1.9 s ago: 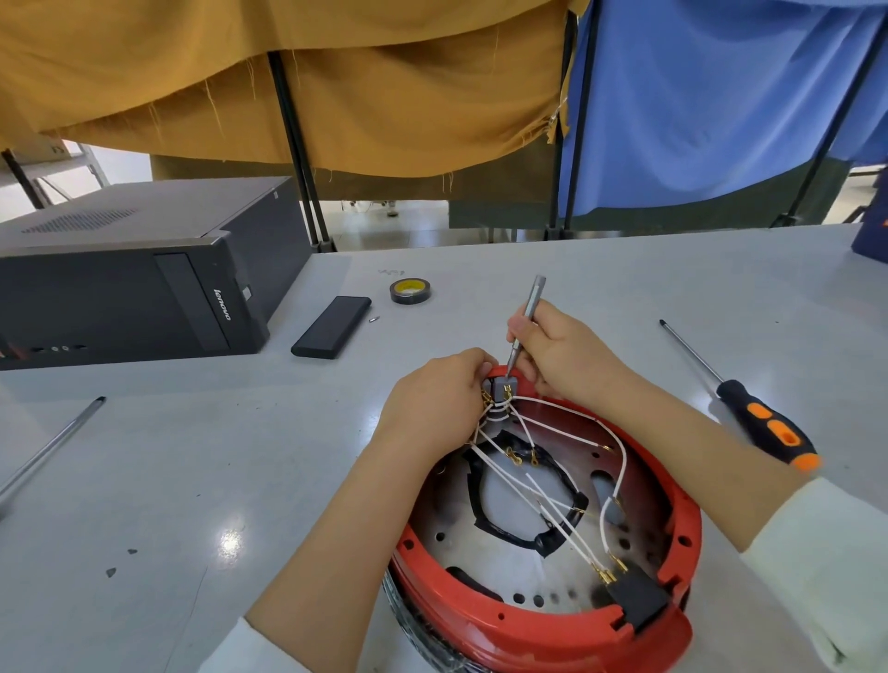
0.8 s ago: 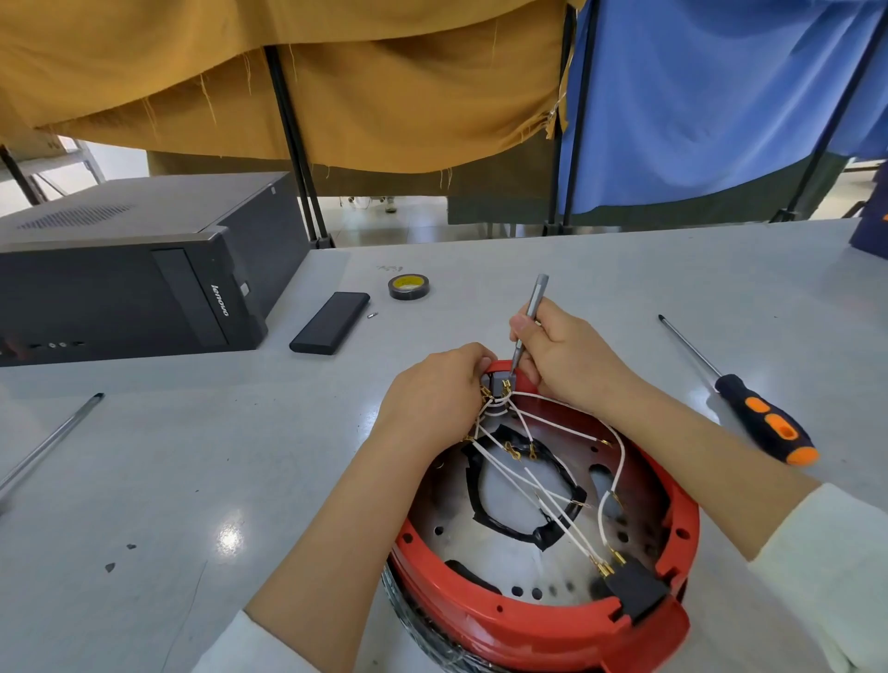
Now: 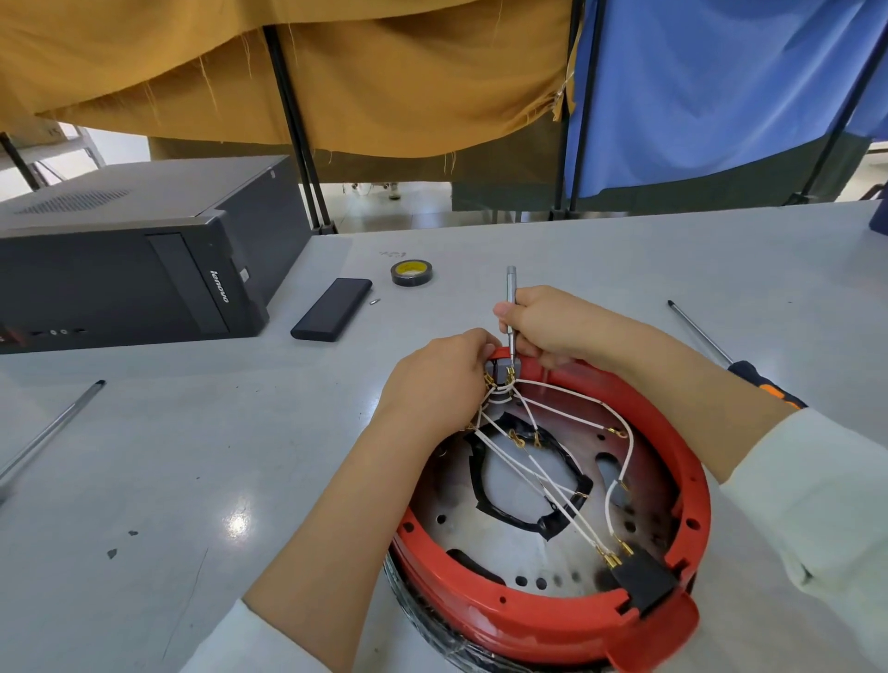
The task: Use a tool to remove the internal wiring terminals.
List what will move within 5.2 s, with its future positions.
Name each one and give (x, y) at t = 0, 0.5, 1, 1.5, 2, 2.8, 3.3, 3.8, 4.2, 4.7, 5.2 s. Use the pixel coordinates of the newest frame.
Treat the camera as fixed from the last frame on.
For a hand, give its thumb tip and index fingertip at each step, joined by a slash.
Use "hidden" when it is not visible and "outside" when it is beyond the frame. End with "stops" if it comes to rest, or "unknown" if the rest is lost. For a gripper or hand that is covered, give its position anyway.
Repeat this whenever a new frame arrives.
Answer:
red round cooker base: (549, 516) (546, 517) (546, 517) (533, 500) (553, 506) (560, 499) (559, 495) (562, 494) (558, 495) (558, 506) (556, 517)
slim silver screwdriver: (511, 314) (518, 306) (516, 315) (573, 311) (592, 326) (542, 319) (539, 331) (529, 318) (534, 321) (549, 311) (562, 326)
left hand: (482, 338)/(491, 346) (482, 339)/(494, 343) (483, 338)/(492, 344) (482, 318)/(495, 304) (490, 401)/(462, 356) (526, 395)/(514, 341) (522, 392)/(515, 343) (522, 389)/(515, 340) (520, 391)/(514, 337) (482, 357)/(497, 340) (512, 377)/(509, 337)
right hand: (495, 301)/(502, 328) (502, 296)/(504, 320) (498, 301)/(504, 328) (543, 315)/(543, 319) (562, 331)/(556, 338) (511, 317)/(526, 331) (511, 330)/(531, 339) (499, 312)/(522, 328) (506, 314)/(527, 330) (517, 305)/(542, 325) (531, 328)/(554, 346)

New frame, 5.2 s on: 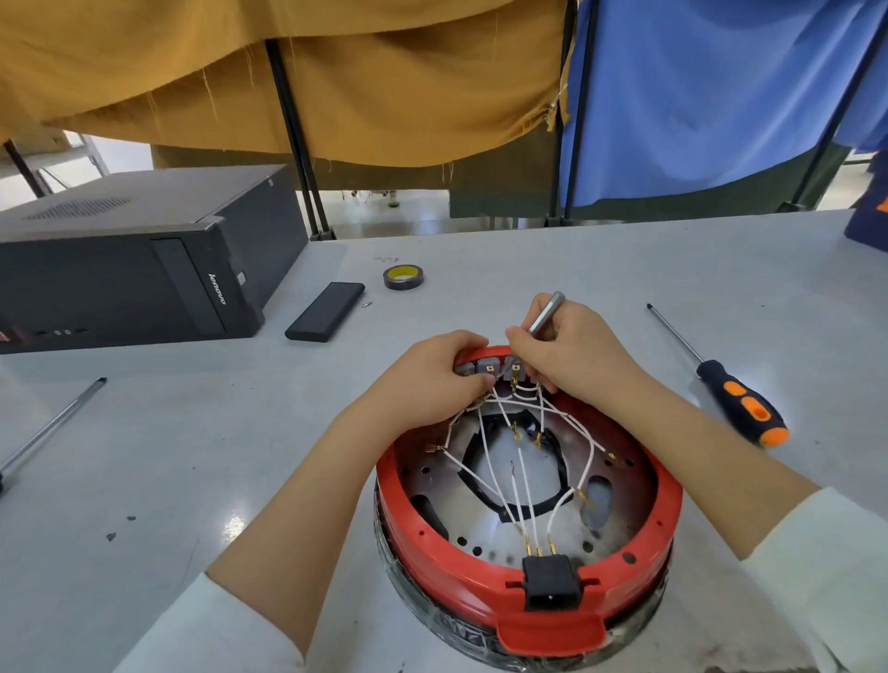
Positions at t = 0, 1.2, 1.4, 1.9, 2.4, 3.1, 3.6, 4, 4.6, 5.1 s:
red round cooker base: (527, 502) (526, 499) (529, 498) (539, 477) (530, 490) (528, 504) stops
slim silver screwdriver: (536, 325) (540, 382) (558, 308) (492, 308) (518, 273) (538, 330) (530, 331) (526, 324) (529, 327) (542, 319)
long white wire: (487, 451) (529, 437) (536, 356) (480, 335) (487, 338) stops
left hand: (490, 373)/(489, 336) (454, 356)/(479, 339) (453, 358)/(478, 340) (454, 355)/(482, 338) (453, 355)/(481, 338) (467, 337)/(483, 340) stops
right hand: (508, 327)/(529, 344) (503, 421)/(523, 406) (518, 340)/(539, 329) (481, 338)/(492, 321) (477, 261)/(481, 292) (493, 328)/(528, 344) (497, 331)/(523, 342) (500, 328)/(519, 335) (497, 331)/(518, 339) (505, 323)/(526, 333)

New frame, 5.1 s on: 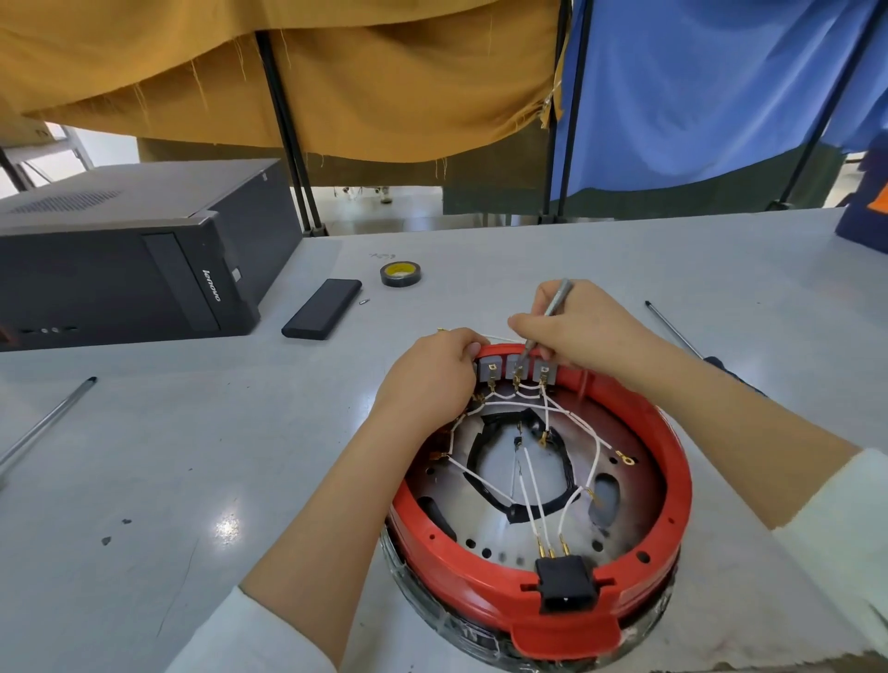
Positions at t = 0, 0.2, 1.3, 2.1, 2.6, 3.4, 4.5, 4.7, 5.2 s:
red round cooker base: (536, 502) (536, 498) (536, 499) (539, 501) (536, 500) (548, 483) (527, 519) stops
slim silver screwdriver: (547, 316) (554, 345) hidden (530, 415) (588, 320) (526, 305) (537, 332) (536, 337) (525, 325)
short white wire: hidden hidden hidden (509, 457) (575, 330) (501, 338) stops
left hand: (468, 338)/(487, 342) (468, 342)/(488, 349) (467, 337)/(481, 336) (469, 337)/(483, 340) (464, 340)/(487, 337) (470, 339)/(488, 340) (480, 344)/(496, 358) stops
right hand: (509, 320)/(531, 330) (480, 350)/(486, 370) (501, 452)/(497, 429) (519, 441)/(510, 400) (551, 341)/(570, 312) (494, 311)/(513, 308) (491, 330)/(530, 347) (497, 333)/(528, 348) (497, 335)/(524, 340)

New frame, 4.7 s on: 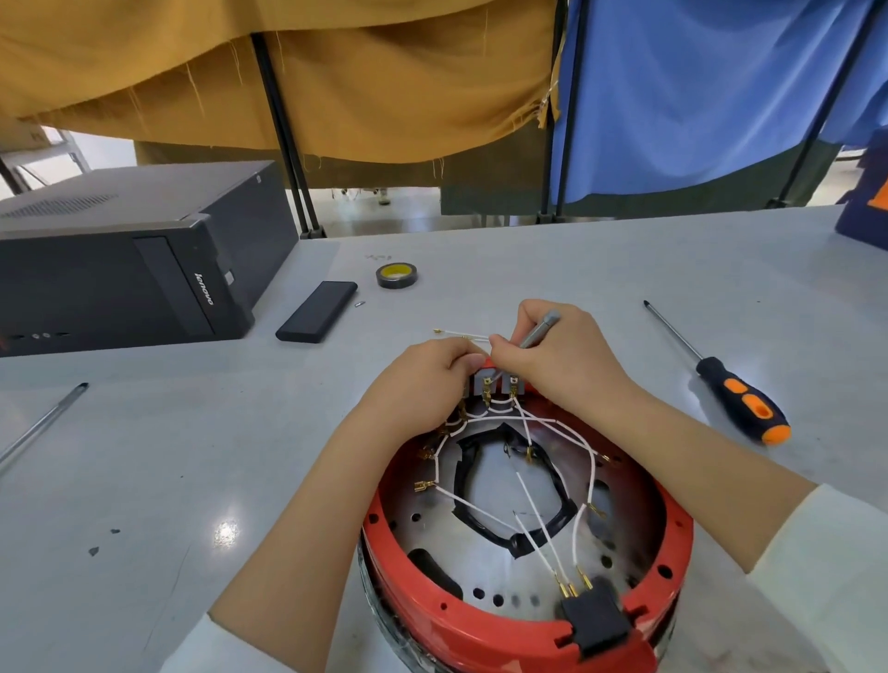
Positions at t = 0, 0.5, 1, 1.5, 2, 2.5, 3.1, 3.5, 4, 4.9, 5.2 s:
slim silver screwdriver: (531, 339) (520, 327) (523, 339) (521, 329) (524, 335) (501, 336) (526, 326) (559, 337) (544, 337) (541, 331) (541, 327)
right hand: (493, 336)/(524, 350) (493, 337)/(519, 342) (492, 334)/(526, 351) (494, 338)/(517, 342) (491, 333)/(522, 346) (476, 349)/(510, 345) (495, 330)/(521, 342) (529, 333)/(554, 349) (514, 332)/(547, 347) stops

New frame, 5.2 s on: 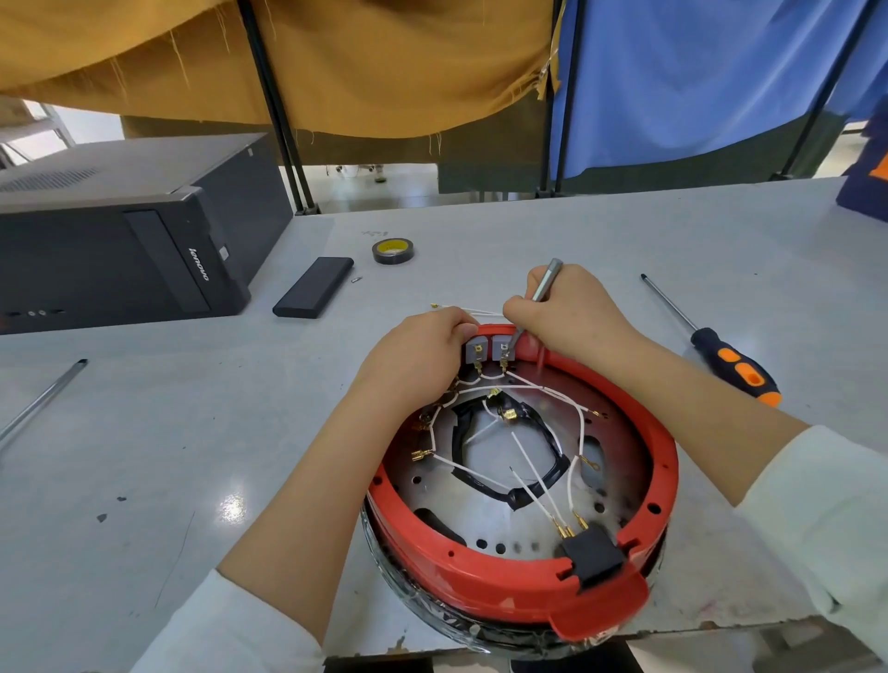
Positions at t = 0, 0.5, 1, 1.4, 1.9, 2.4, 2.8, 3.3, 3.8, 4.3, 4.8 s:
red round cooker base: (522, 484) (522, 484) (521, 483) (522, 486) (523, 485) (525, 484) (520, 485) (526, 469) (522, 477) (506, 470) (511, 486)
slim silver screwdriver: (537, 298) (535, 370) (531, 396) (538, 356) (516, 327) (544, 320) (563, 311) (545, 272) (543, 271) (516, 289) (512, 308)
short white wire: (483, 429) (483, 429) (483, 429) (489, 423) (489, 413) (498, 405) (517, 393) (505, 303) (493, 313) hidden hidden
left hand: (465, 315)/(475, 326) (467, 319)/(474, 327) (466, 318)/(473, 326) (467, 319)/(476, 332) (466, 321)/(473, 341) (468, 319)/(478, 331) (466, 318)/(477, 330) (466, 317)/(478, 327) (466, 318)/(478, 328) (412, 314)/(412, 328) (444, 328)/(454, 336)
right hand: (513, 303)/(540, 313) (487, 405)/(494, 389) (502, 405)/(507, 395) (520, 389)/(501, 371) (509, 371)/(484, 347) (529, 362)/(507, 340) (535, 352)/(525, 330) (517, 300)/(526, 279) (525, 277)/(520, 283) (474, 262)/(500, 290) (478, 320)/(507, 319)

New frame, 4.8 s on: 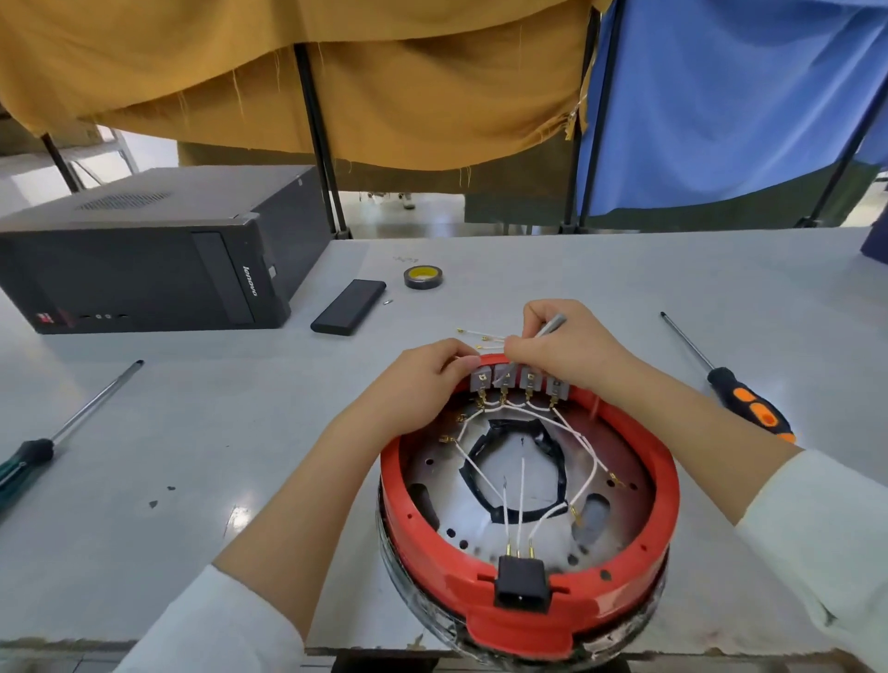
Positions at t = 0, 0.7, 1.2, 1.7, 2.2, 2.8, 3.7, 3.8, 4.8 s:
slim silver screwdriver: (536, 337) (518, 341) (518, 341) (512, 335) (512, 339) (555, 336) (542, 343) (541, 340) (537, 336)
left hand: (472, 352)/(480, 360) (473, 351)/(481, 360) (473, 351)/(484, 361) (474, 351)/(480, 361) (474, 351)/(482, 359) (472, 354)/(477, 356) (498, 340)/(493, 360) stops
right hand: (504, 346)/(531, 347) (488, 350)/(507, 355) (486, 338)/(513, 352) (486, 340)/(507, 344) (486, 339)/(512, 347) (516, 332)/(547, 345) (513, 348)/(538, 350) (507, 346)/(535, 347) (517, 341)/(532, 349)

